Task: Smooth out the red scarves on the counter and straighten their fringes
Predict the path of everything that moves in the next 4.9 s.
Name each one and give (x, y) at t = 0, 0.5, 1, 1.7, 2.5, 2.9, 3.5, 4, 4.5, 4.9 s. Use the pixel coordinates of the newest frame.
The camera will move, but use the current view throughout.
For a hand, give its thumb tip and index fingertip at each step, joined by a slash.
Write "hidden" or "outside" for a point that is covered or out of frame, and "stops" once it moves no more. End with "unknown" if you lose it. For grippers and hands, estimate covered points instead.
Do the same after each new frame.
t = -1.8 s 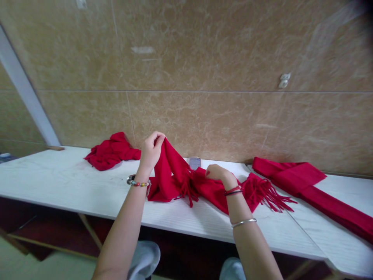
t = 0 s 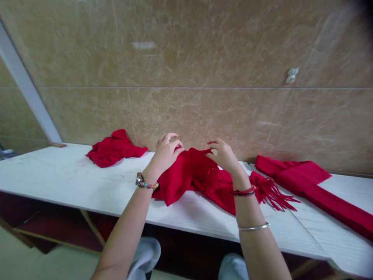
red fringed scarf: (198, 176) (201, 177) (197, 178) (190, 181) (188, 180) (186, 177) (188, 165) (194, 187) (189, 185) (188, 183)
left hand: (182, 149)/(183, 148) (175, 145)/(174, 148) (183, 153)/(184, 155) (169, 142)/(172, 143) (172, 142)/(176, 142) (166, 140)/(170, 140) (152, 135)/(154, 134) (152, 143)/(154, 142) (147, 137)/(148, 136) (150, 138)/(152, 136)
right hand: (206, 153)/(205, 153) (201, 156)/(201, 156) (192, 158)/(189, 157) (187, 170)/(184, 163) (175, 163)/(172, 152) (179, 161)/(175, 152) (216, 140)/(214, 140) (204, 178)/(194, 171) (195, 175)/(193, 176) (195, 180)/(191, 172)

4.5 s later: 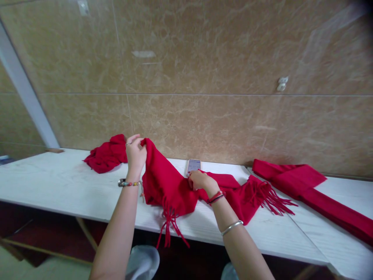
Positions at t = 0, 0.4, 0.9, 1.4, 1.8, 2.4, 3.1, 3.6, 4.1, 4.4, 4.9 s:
red fringed scarf: (188, 191) (186, 188) (194, 174) (203, 188) (206, 184) (199, 184) (204, 180) (197, 187) (200, 183) (210, 185) (210, 191)
left hand: (145, 143)/(147, 141) (149, 143)/(150, 142) (146, 144)/(148, 143) (163, 156)/(164, 157) (186, 156)/(187, 159) (181, 147)/(182, 153) (169, 156)/(168, 163) (165, 166)/(167, 157) (167, 179)/(163, 180) (182, 180)/(179, 181) (185, 188)/(186, 178)
right hand: (194, 180)/(192, 180) (194, 185)/(190, 176) (217, 156)/(217, 160) (206, 150)/(210, 158) (204, 147)/(208, 156) (188, 166)/(182, 149) (228, 157)/(225, 155) (181, 170)/(179, 159) (200, 163)/(197, 162) (229, 167)/(222, 164) (200, 175)/(196, 171)

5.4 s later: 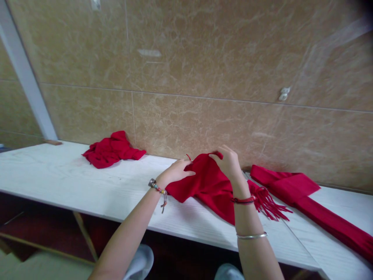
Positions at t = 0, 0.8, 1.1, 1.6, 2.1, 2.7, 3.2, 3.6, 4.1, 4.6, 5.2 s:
red fringed scarf: (213, 185) (213, 189) (209, 194) (207, 190) (216, 191) (217, 207) (207, 175) (189, 169) (192, 185) (198, 182) (197, 177)
left hand: (196, 174)/(196, 169) (186, 163)/(184, 164) (185, 168)/(185, 168) (181, 171)/(180, 171) (208, 168)/(212, 164) (178, 148)/(176, 152) (176, 163)/(176, 151) (120, 156)/(101, 148) (199, 163)/(199, 156) (203, 161)/(203, 157) (186, 155)/(189, 154)
right hand: (212, 153)/(210, 155) (217, 159)/(216, 156) (189, 172)/(184, 173) (195, 161)/(195, 163) (214, 157)/(208, 160) (245, 151)/(243, 153) (231, 148)/(230, 150) (235, 151)/(233, 152) (205, 154)/(206, 158) (218, 150)/(219, 154) (230, 152)/(229, 154)

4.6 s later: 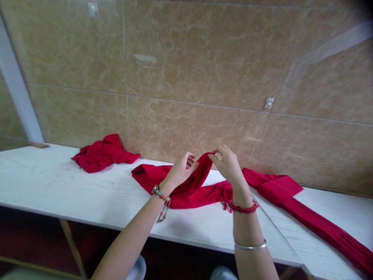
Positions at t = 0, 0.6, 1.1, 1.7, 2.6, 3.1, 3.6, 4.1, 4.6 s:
left hand: (196, 164)/(196, 160) (180, 159)/(183, 158) (188, 162)/(187, 163) (187, 165)/(186, 165) (181, 166)/(181, 166) (175, 165)/(176, 167) (177, 165)/(177, 168) (179, 166)/(179, 169) (181, 168)/(180, 170)
right hand: (210, 154)/(211, 157) (222, 156)/(220, 157) (204, 161)/(199, 163) (197, 162)/(196, 165) (194, 173)/(193, 164) (198, 168)/(198, 163) (199, 166)/(199, 162) (198, 166)/(197, 158) (205, 165)/(205, 160)

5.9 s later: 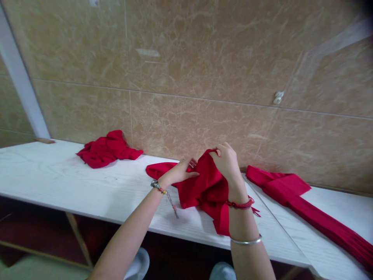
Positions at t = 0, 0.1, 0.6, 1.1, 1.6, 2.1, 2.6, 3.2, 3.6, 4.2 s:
red fringed scarf: (203, 187) (203, 187) (204, 178) (198, 176) (178, 170) (191, 197) (180, 189) (183, 184) (187, 190) (186, 193)
left hand: (198, 174)/(197, 167) (197, 172)/(196, 167) (184, 152)/(184, 158) (170, 133)/(173, 135) (167, 132)/(169, 133) (187, 160)/(187, 163) (171, 152)/(169, 154) (164, 140)/(165, 144) (168, 151)/(168, 154) (177, 163)/(175, 166)
right hand: (213, 151)/(210, 154) (213, 151)/(211, 154) (220, 146)/(221, 152) (221, 145)/(220, 150) (228, 147)/(227, 152) (207, 175)/(204, 164) (193, 151)/(192, 152) (228, 146)/(227, 147) (216, 160)/(215, 160) (203, 159)/(198, 160)

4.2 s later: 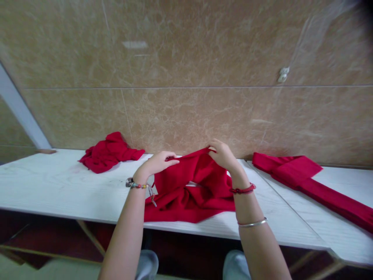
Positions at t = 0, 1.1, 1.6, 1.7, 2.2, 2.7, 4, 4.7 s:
red fringed scarf: (192, 189) (191, 192) (191, 189) (192, 189) (191, 189) (191, 187) (192, 191) (198, 183)
left hand: (180, 160)/(178, 163) (183, 153)/(184, 158) (177, 155)/(179, 150) (188, 161)/(190, 150) (187, 148)/(188, 151) (182, 152)/(186, 156) (182, 146)/(184, 146) (193, 146)/(193, 148)
right hand: (207, 153)/(202, 154) (189, 163)/(186, 152) (203, 145)/(204, 150) (199, 144)/(199, 150) (189, 157)/(187, 146) (206, 145)/(202, 146) (192, 165)/(189, 162) (217, 135)/(223, 147)

